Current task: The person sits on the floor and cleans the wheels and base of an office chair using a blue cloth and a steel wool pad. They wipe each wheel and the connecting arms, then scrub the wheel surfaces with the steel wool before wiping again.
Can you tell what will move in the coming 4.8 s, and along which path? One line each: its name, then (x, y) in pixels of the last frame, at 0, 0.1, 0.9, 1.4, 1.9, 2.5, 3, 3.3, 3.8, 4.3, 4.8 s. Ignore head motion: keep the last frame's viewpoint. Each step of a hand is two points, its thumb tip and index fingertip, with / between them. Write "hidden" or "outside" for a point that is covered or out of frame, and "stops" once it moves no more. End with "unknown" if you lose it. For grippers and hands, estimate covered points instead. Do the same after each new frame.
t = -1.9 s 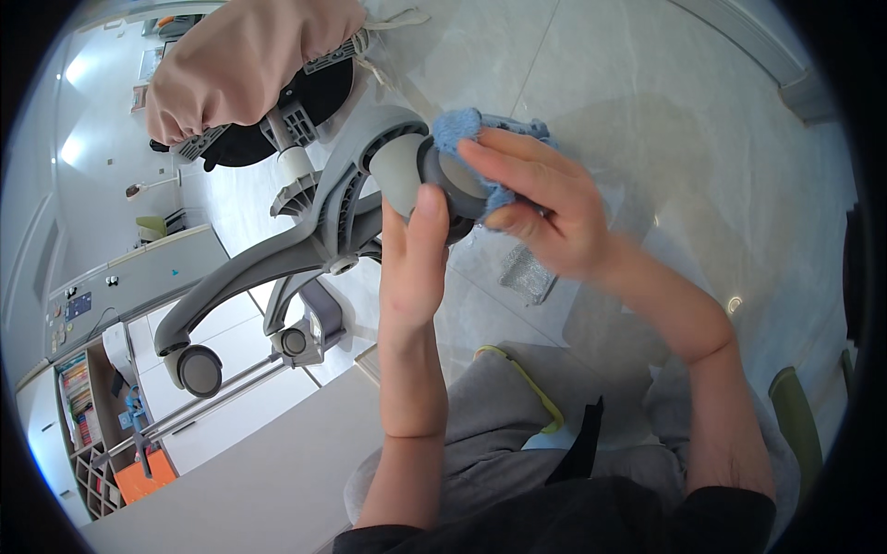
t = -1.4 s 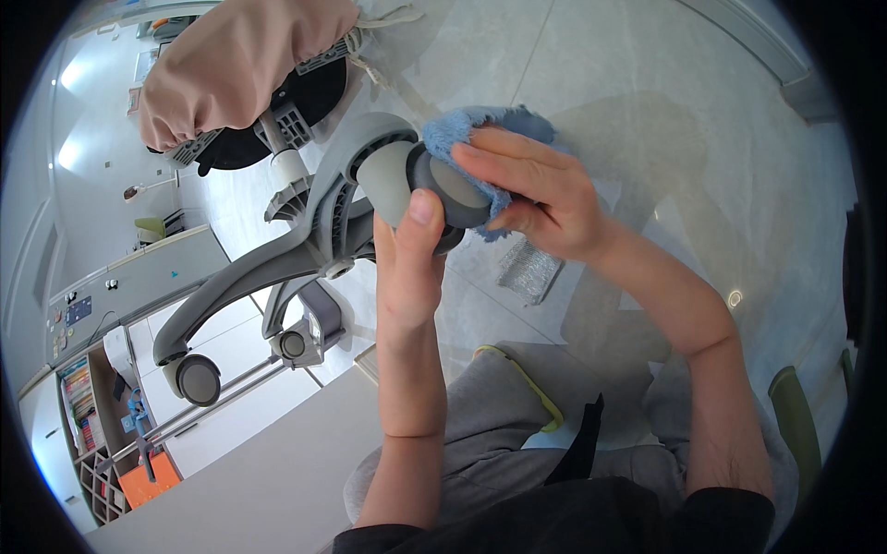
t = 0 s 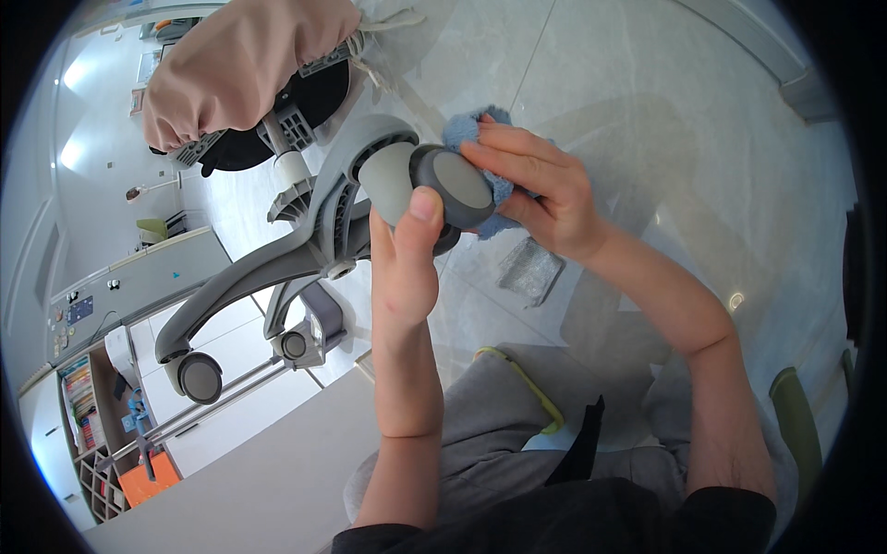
blue cloth: (480, 145) (482, 133) (486, 186) (522, 269) (447, 282) (406, 210) (423, 188) (406, 196) (418, 192) (422, 190) (425, 189)
gray office chair with pink seat cover: (320, 229) (319, 230) (321, 233) (308, 255) (303, 257) (309, 252) (311, 251) (313, 249) stops
left hand: (409, 198)/(452, 160) (409, 202)/(448, 150) (403, 193)/(448, 157) (420, 186)/(450, 150) (402, 244)/(457, 222) (434, 257)/(444, 197) (508, 220)/(441, 178) (503, 231)/(408, 173) (498, 243)/(409, 171) (508, 247)/(418, 176) (514, 246)/(419, 176)
right hand: (481, 218)/(465, 150) (479, 221)/(462, 152) (473, 228)/(460, 152) (556, 269)/(529, 212) (531, 307)/(500, 285) (464, 218)/(470, 114) (428, 209)/(464, 123) (409, 213)/(450, 130) (417, 243)/(441, 144) (419, 241)/(441, 141) (421, 229)/(459, 137)

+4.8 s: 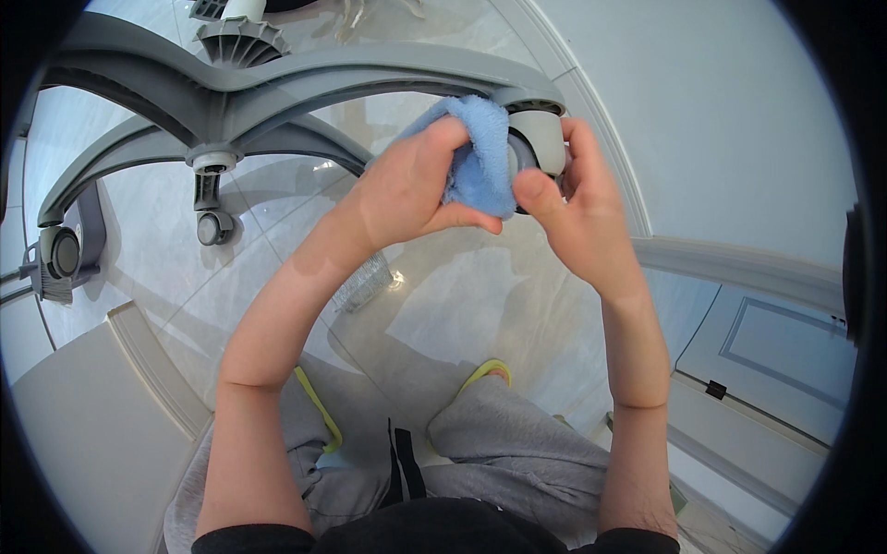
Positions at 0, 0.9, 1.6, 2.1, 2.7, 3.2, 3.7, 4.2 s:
blue cloth: (478, 150) (474, 151) (477, 153) (448, 149) (467, 204) (430, 265) stops
gray office chair with pink seat cover: (222, 108) (223, 110) (224, 108) (225, 109) (225, 108) (223, 107) (223, 107) (237, 95)
left hand: (494, 237)/(477, 136) (487, 229)/(475, 136) (490, 225)/(476, 145) (444, 187)/(441, 151) (486, 225)/(474, 224) (192, 278)/(182, 245) (131, 173)/(117, 104) (146, 162)/(139, 132)
right hand: (503, 179)/(529, 142) (508, 171)/(526, 138) (509, 165)/(530, 139) (517, 158)/(526, 142) (502, 154)/(523, 149) (490, 159)/(465, 143) (350, 152)/(312, 167) (388, 114)/(369, 117)

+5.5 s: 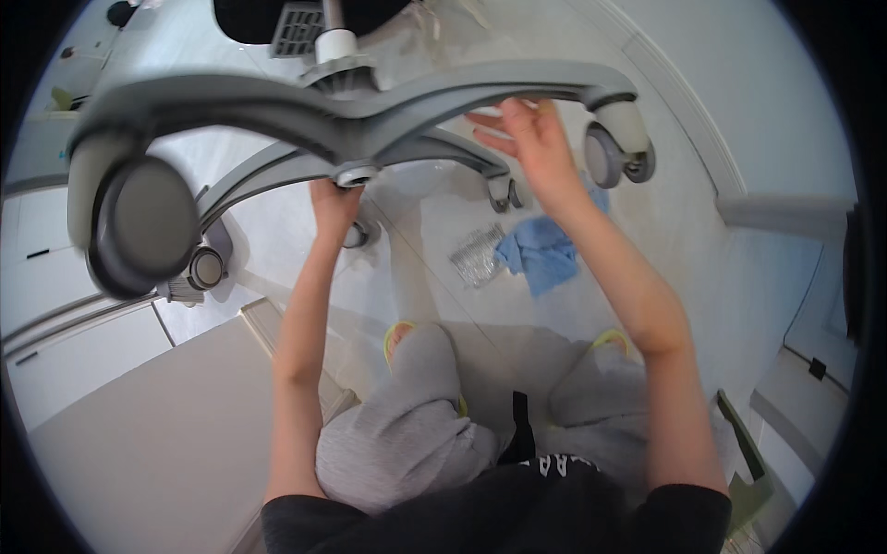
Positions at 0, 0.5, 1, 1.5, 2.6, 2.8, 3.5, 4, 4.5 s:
blue cloth: (543, 252) (567, 232) (402, 89) (560, 122) (645, 119) outside (353, 32) (401, 47) (552, 126)
gray office chair with pink seat cover: (353, 132) (344, 153) (333, 141) (358, 136) (351, 129) (345, 133) (346, 136) (351, 134) (361, 129)
left hand: (364, 186)/(347, 177) (373, 240)/(353, 222) (364, 167)/(283, 144) (368, 157)/(292, 138) (359, 152)/(305, 130) (358, 157)/(287, 132) (364, 160)/(297, 140) (364, 153)/(300, 132) (359, 146)/(309, 128)
right hand: (517, 113)/(510, 107) (567, 223)/(564, 207) (415, 85)/(422, 72) (550, 114)/(584, 121) (633, 67)/(653, 83) outside (351, 44)/(358, 30) (375, 12)/(377, 28) (559, 116)/(540, 100)

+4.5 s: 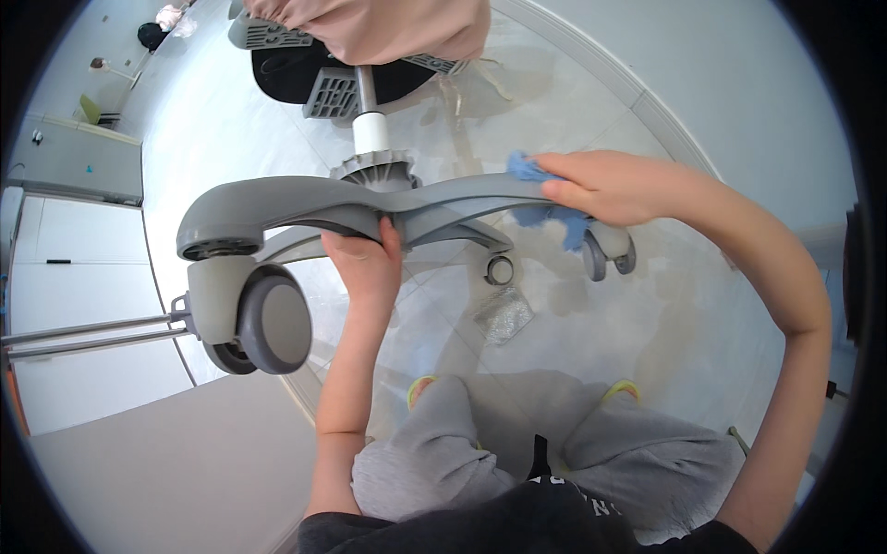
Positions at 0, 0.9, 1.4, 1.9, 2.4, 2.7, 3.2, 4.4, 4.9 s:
blue cloth: (545, 201) (638, 308) (615, 310) stops
silver steel wool pad: (504, 316) (504, 316) (500, 313) (595, 331) (619, 238) (619, 251) (612, 219) (614, 282) (652, 273)
gray office chair with pink seat cover: (385, 205) (383, 218) (383, 218) (383, 218) (380, 216) (382, 215) (395, 210) (435, 213) (492, 221)
left hand: (383, 220)/(341, 203) (468, 332)/(470, 292) (485, 319)/(478, 297) (564, 363)/(576, 332) (564, 228)/(595, 185) (562, 229)/(592, 185) (560, 229)/(597, 183) (581, 256)/(591, 209) (563, 271)/(582, 222)
right hand: (549, 197)/(534, 179) (650, 304)/(642, 286) (549, 338)/(542, 315) (601, 327)/(601, 293) (631, 255)/(607, 234) (630, 264)/(603, 249) (618, 241)/(593, 227) (619, 291)/(604, 286) (657, 256)/(642, 241)

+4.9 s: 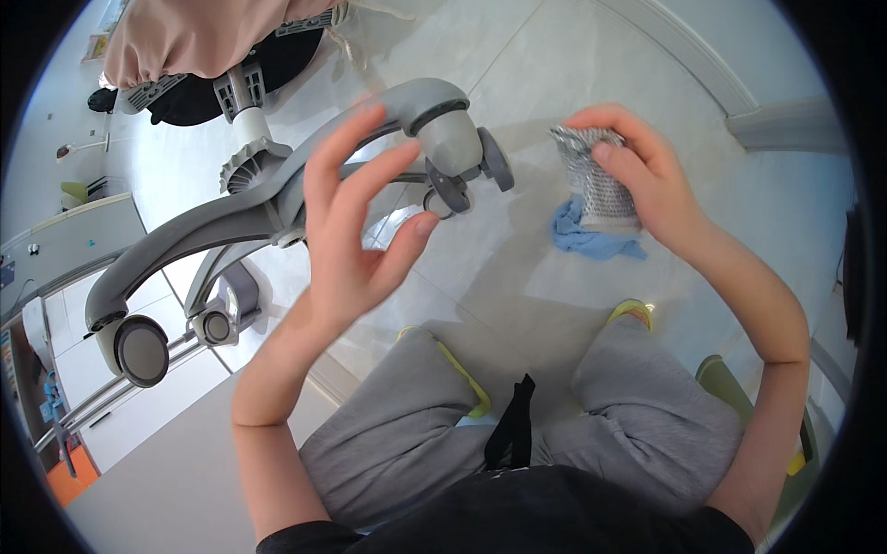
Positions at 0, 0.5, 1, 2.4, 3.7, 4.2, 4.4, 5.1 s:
silver steel wool pad: (599, 177) (553, 191) (492, 185) (519, 215) (506, 208) (511, 207) (522, 226) (508, 230)
gray office chair with pink seat cover: (274, 205) (271, 214) (250, 218) stops
left hand: (426, 214)/(409, 148) (454, 213)/(424, 146) (433, 166)/(455, 146) (439, 149)/(479, 158) (438, 152)/(473, 164) (437, 146)/(487, 169) (444, 148)/(490, 173) (447, 159)/(470, 161)
right hand: (597, 153)/(565, 136) (546, 188)/(505, 163) (504, 215)/(463, 191) (515, 230)/(485, 211) (496, 217)/(464, 196) (500, 218)/(472, 202) (511, 236)/(488, 223) (500, 222)/(470, 209)

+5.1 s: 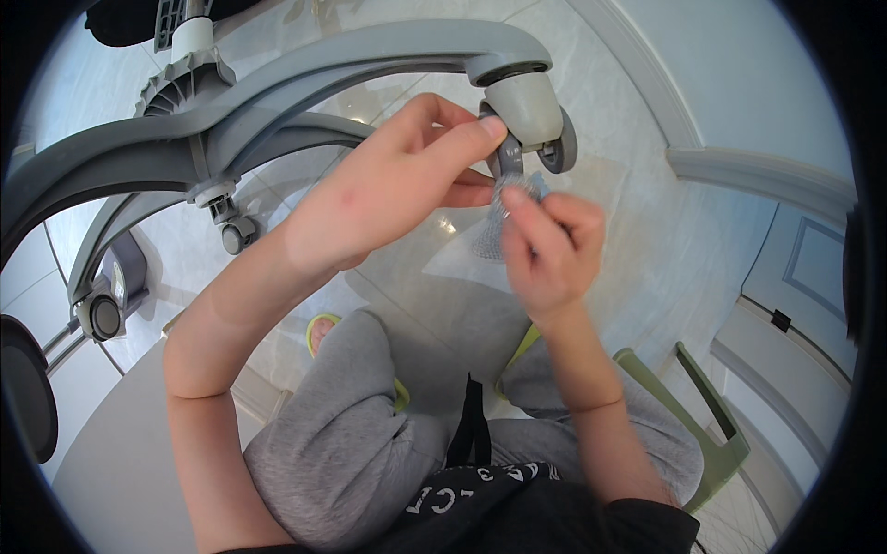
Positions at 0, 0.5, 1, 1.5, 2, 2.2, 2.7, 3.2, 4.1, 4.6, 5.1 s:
silver steel wool pad: (503, 215) (507, 203) (505, 181) (539, 227) (505, 192) (502, 211) (512, 188) (514, 201) (493, 218) (506, 195) (573, 248)
left hand: (492, 120)/(488, 131) (476, 104)/(490, 135) (467, 112)/(491, 149) (493, 127)/(479, 96) (487, 109)/(478, 105) (486, 102)/(484, 112) (479, 96)/(483, 119) (479, 100)/(492, 119) (492, 113)/(489, 128) (480, 98)/(498, 132) (470, 101)/(503, 125)
right hand: (502, 204)/(502, 183) (503, 199)/(512, 173) (506, 189)/(510, 159) (532, 224)/(553, 209) (504, 195)/(511, 169) (504, 201)/(508, 180) (508, 183)/(519, 154) (508, 200)/(517, 181) (502, 209)/(500, 185) (506, 196)/(510, 177) (589, 234)/(596, 200)

